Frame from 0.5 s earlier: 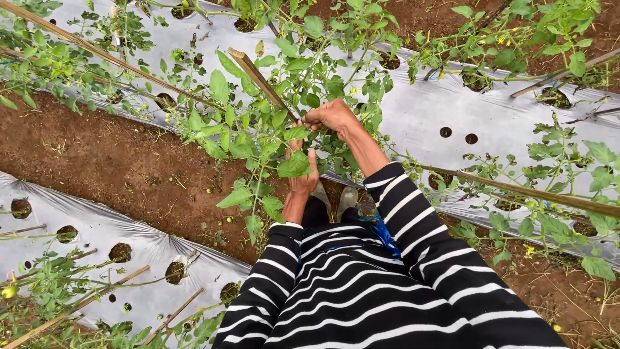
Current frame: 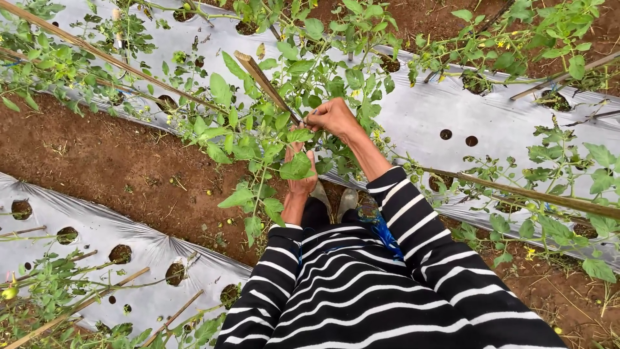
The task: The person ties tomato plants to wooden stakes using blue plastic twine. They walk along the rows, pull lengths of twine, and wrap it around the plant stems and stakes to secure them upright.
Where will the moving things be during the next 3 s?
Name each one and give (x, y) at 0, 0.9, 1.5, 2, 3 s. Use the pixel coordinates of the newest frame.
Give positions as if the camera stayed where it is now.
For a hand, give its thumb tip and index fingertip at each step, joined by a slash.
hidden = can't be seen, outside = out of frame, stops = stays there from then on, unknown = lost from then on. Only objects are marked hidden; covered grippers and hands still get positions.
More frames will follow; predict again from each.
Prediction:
left hand: (312, 150)/(300, 134) (304, 137)/(290, 133) (300, 134)/(302, 143) (291, 131)/(284, 131) (290, 136)/(270, 135)

